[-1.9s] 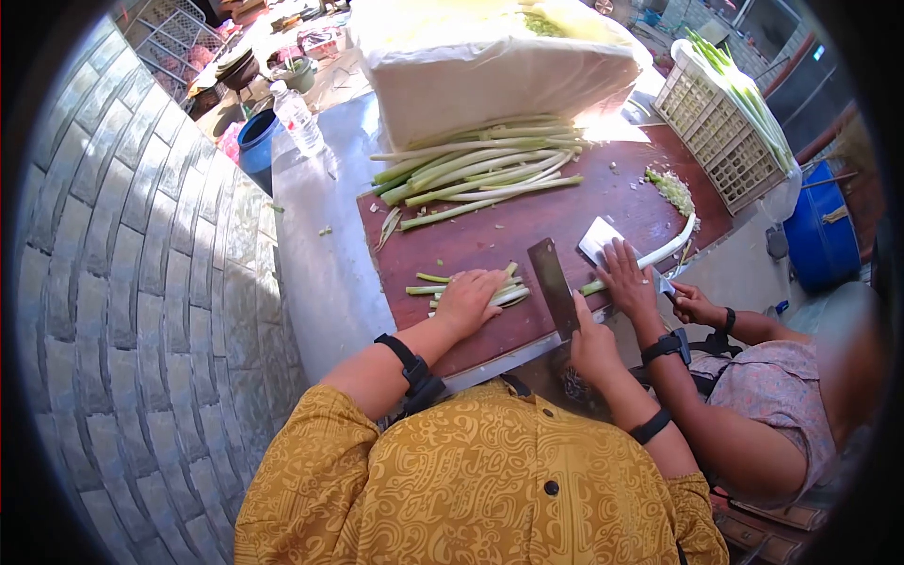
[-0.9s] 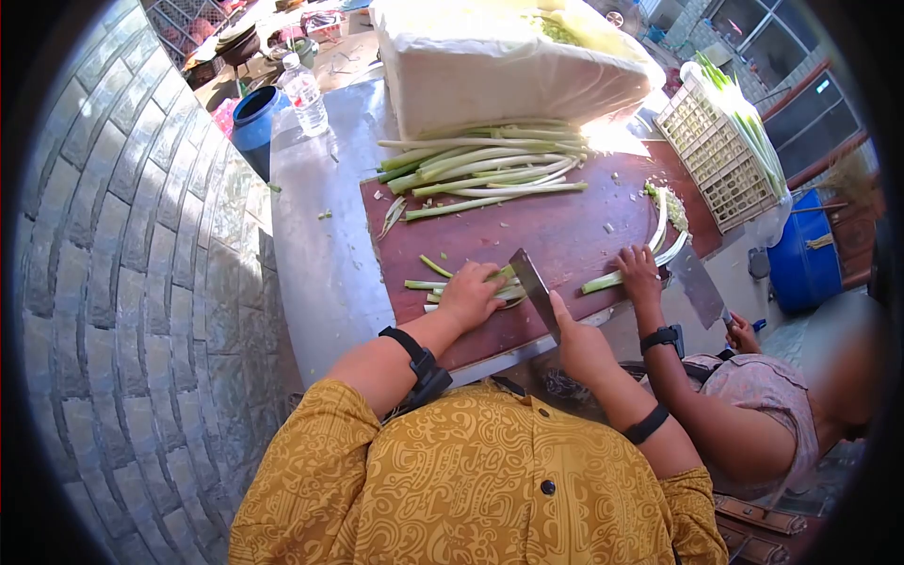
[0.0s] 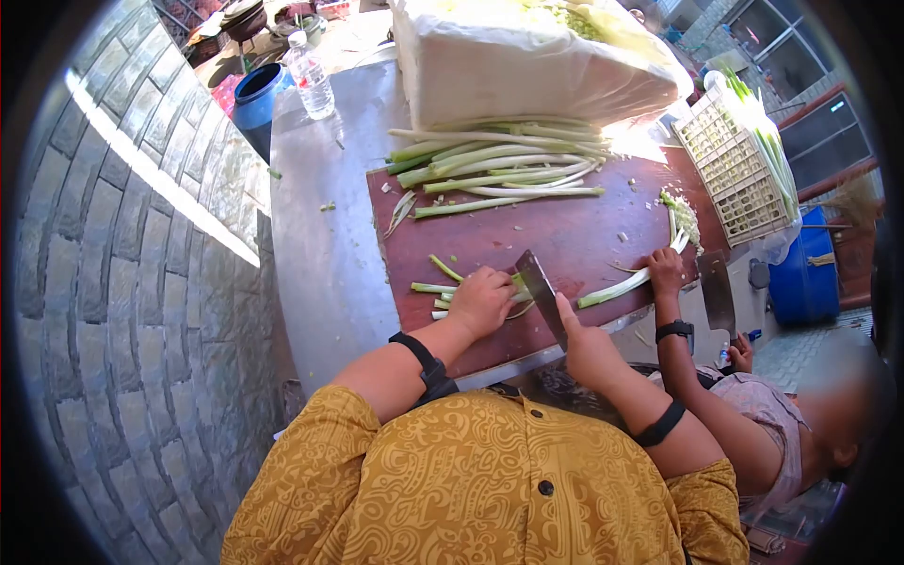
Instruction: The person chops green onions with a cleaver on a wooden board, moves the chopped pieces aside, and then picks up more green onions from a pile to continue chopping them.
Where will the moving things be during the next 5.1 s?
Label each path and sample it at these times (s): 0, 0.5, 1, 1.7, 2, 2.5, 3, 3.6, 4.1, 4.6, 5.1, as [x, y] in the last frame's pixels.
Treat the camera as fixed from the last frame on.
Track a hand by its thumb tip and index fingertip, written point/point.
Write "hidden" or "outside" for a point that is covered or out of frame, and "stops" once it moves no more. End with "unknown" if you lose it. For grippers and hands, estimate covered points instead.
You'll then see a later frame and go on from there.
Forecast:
steel cleaver: [541, 295] [548, 259] [546, 298] [550, 303] [562, 270] [544, 308] [535, 297] [535, 295] [525, 261] [540, 288] [529, 301]
left hand: [511, 302]/[514, 291] [512, 304]/[515, 292] [512, 303]/[510, 295] [519, 318]/[515, 304] [511, 315]/[513, 303] [511, 314]/[511, 301] [509, 311]/[506, 302] [507, 308]/[506, 300] [508, 311]/[505, 302] [501, 322]/[502, 299] [498, 317]/[499, 301]
right hand: [573, 350]/[565, 291] [559, 303]/[574, 258] [570, 349]/[571, 299] [573, 355]/[574, 303] [581, 328]/[591, 277] [571, 362]/[570, 312] [565, 346]/[558, 294] [565, 343]/[563, 292] [540, 314]/[549, 264] [565, 337]/[570, 286] [559, 355]/[552, 301]

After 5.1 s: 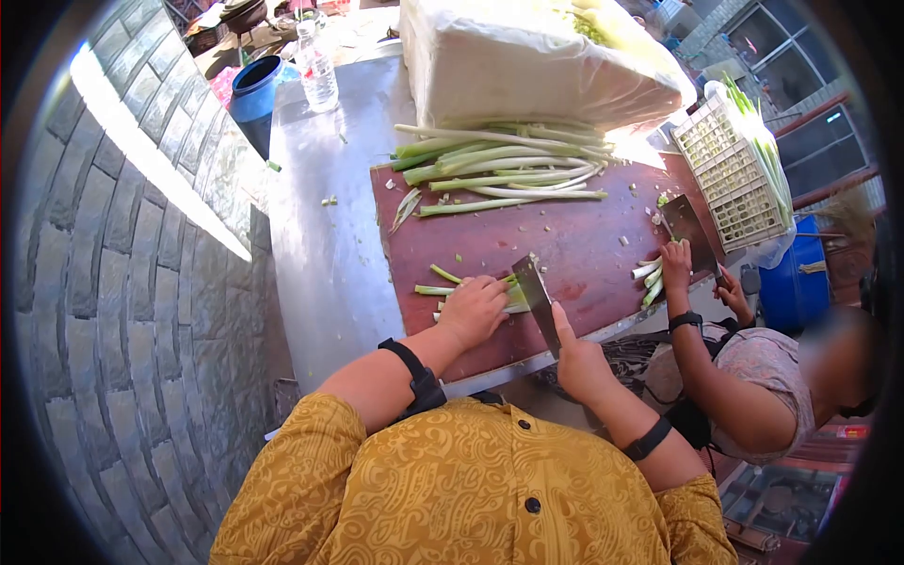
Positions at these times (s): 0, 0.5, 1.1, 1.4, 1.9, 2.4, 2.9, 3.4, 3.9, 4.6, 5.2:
steel cleaver: [537, 301] [535, 256] [540, 295] [535, 297] [540, 259] [537, 298] [528, 296] [532, 278] [512, 275] [523, 294] [537, 262]
right hand: [566, 355]/[561, 301] [549, 305]/[556, 256] [572, 343]/[567, 294] [572, 346]/[561, 295] [560, 305]/[566, 258] [572, 345]/[564, 298] [563, 346]/[551, 294] [561, 326]/[561, 275] [544, 328]/[535, 277] [560, 339]/[547, 288] [557, 308]/[565, 259]

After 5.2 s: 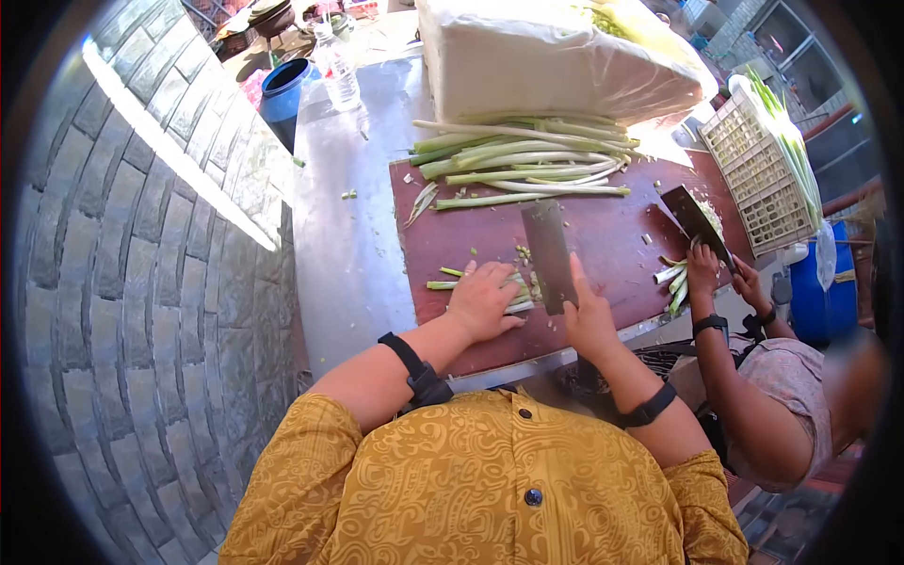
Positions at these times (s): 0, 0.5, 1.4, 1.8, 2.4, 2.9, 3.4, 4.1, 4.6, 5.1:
steel cleaver: [549, 256] [539, 295] [531, 251] [541, 275] [529, 285] [532, 297] [521, 255] [513, 278] [549, 255] [534, 288]
left hand: [516, 318]/[518, 289] [504, 316]/[511, 290] [506, 310]/[511, 292] [505, 309]/[505, 292] [506, 308]/[507, 286] [505, 307]/[505, 294] [504, 310]/[503, 300] [506, 305]/[500, 297] [515, 303]/[512, 288] [506, 304]/[507, 285]
right hand: [570, 304]/[578, 253] [570, 348]/[566, 295] [553, 300]/[561, 249] [567, 323]/[570, 270] [567, 339]/[554, 288] [567, 350]/[560, 298] [542, 308]/[543, 255] [546, 329]/[535, 278] [564, 306]/[579, 254] [564, 337]/[560, 285]

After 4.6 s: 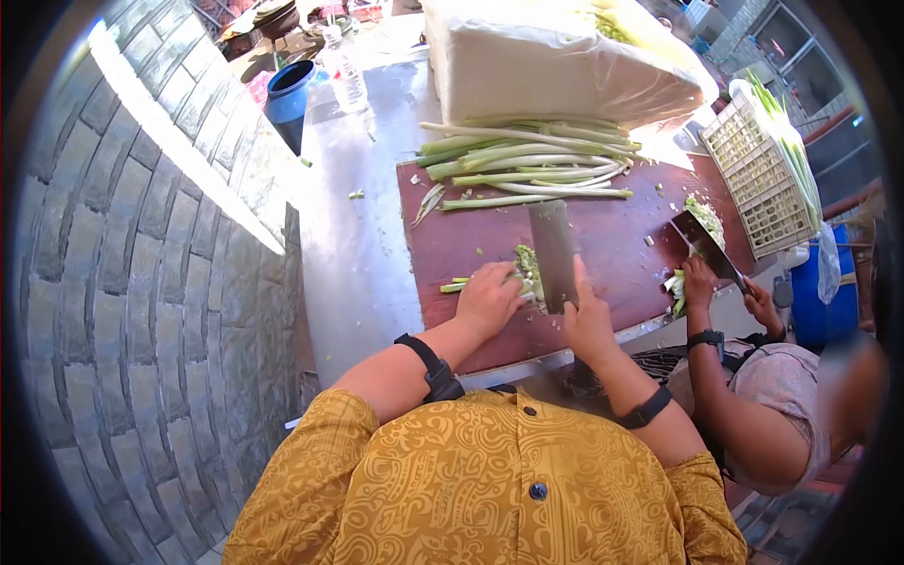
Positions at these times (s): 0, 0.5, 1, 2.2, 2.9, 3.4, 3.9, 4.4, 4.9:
steel cleaver: [554, 254] [539, 287] [528, 276] [533, 289] [535, 250] [522, 281] [530, 240] [518, 282] [523, 249]
left hand: [520, 302]/[517, 287] [512, 303]/[513, 284] [509, 301]/[515, 292] [505, 306]/[505, 286] [504, 302]/[502, 285] [503, 300]/[499, 288] stops
right hand: [569, 305]/[583, 253] [569, 335]/[564, 284] [560, 327]/[550, 274] [564, 339]/[558, 287] [548, 296]/[561, 249] [556, 333]/[545, 279] [543, 286]/[555, 238] [552, 331]/[541, 275] [542, 294]/[549, 243]

